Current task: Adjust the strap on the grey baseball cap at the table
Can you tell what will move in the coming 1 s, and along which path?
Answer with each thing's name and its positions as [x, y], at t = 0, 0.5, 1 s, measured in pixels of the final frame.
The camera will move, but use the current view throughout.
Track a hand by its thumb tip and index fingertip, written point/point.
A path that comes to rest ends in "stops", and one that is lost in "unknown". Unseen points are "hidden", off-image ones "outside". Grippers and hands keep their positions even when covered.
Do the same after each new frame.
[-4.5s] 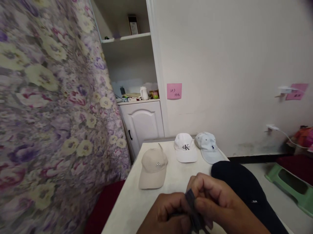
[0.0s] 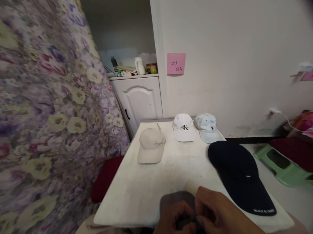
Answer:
right hand: [207, 223]/[203, 221] [208, 221]/[203, 220] [203, 223]/[195, 217]

